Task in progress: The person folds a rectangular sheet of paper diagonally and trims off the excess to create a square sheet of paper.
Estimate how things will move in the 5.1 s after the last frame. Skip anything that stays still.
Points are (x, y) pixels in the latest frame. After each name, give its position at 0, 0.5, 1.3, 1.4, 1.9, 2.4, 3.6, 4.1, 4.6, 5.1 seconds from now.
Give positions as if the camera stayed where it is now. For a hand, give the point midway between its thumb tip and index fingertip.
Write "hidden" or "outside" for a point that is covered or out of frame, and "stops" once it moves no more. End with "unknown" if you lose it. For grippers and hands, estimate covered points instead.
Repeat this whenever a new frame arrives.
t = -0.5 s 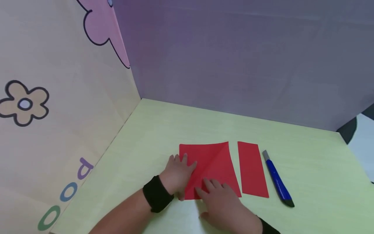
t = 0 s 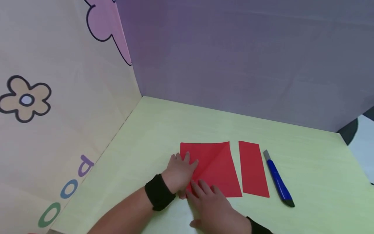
right hand: (188, 209) (193, 201) (197, 195) (198, 194) (208, 180) (215, 167) (207, 178) (210, 181) (224, 175) (224, 176)

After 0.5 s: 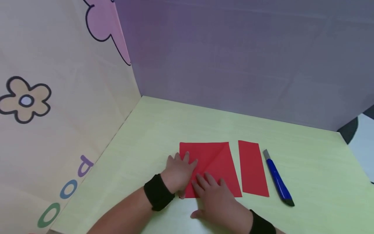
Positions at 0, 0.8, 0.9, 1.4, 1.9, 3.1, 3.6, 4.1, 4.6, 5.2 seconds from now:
right hand: (192, 201) (197, 194) (197, 194) (208, 180) (215, 166) (207, 178) (209, 181) (224, 175) (224, 175) unknown

